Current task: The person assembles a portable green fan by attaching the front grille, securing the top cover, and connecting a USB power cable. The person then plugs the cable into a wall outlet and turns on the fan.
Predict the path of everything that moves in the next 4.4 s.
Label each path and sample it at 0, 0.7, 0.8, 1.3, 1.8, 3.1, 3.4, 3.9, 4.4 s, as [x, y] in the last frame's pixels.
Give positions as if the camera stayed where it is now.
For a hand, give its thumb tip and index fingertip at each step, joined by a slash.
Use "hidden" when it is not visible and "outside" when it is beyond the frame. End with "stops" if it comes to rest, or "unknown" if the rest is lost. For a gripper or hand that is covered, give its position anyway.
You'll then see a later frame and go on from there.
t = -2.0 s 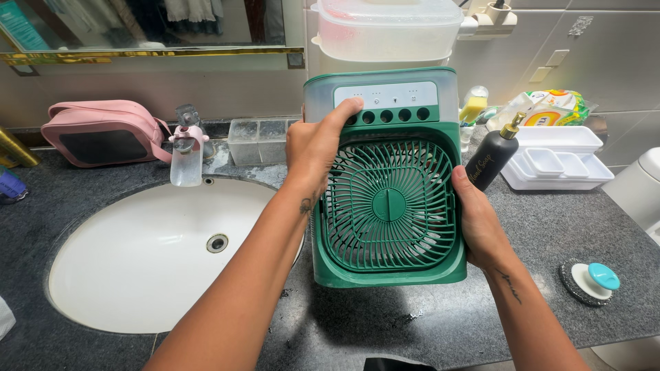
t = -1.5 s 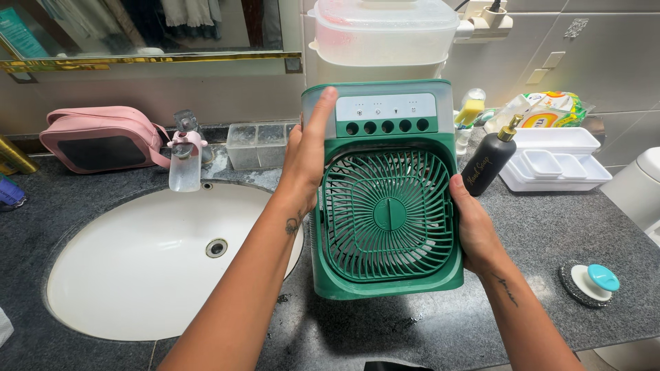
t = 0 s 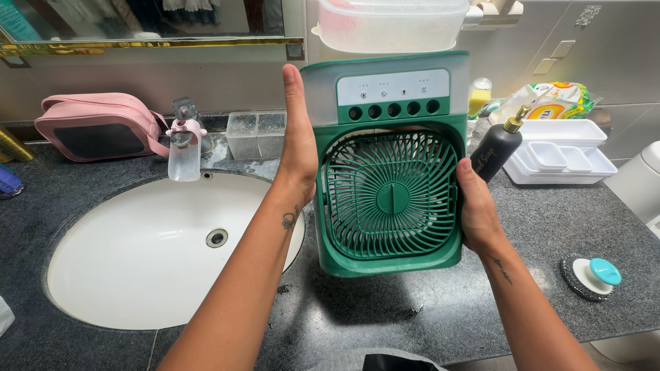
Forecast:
left hand: [283, 76]/[335, 73] [346, 93]/[326, 87] [346, 97]/[326, 91] [354, 101]/[323, 97] [337, 91]/[289, 107] [359, 103]/[304, 107] [353, 99]/[313, 104] [361, 100]/[306, 105] [359, 103]/[319, 106]
right hand: [466, 161]/[434, 165] [462, 158]/[430, 162] [459, 160]/[428, 165] [455, 164]/[424, 169] [457, 166]/[426, 171] stops

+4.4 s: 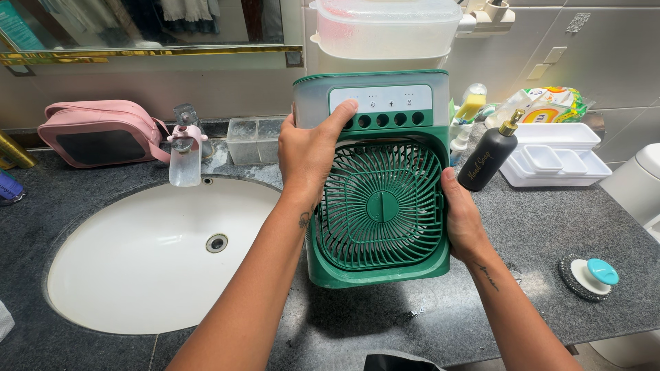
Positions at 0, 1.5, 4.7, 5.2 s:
left hand: [354, 109]/[316, 112] [329, 140]/[326, 127] unknown
right hand: [449, 171]/[419, 178] [484, 185]/[432, 175] unknown

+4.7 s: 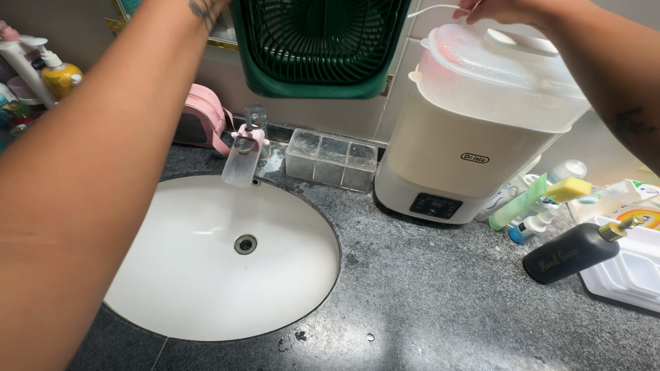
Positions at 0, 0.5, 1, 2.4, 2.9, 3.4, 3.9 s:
green portable fan: hidden hidden [317, 84] [344, 111] [344, 115] [345, 113] [346, 99]

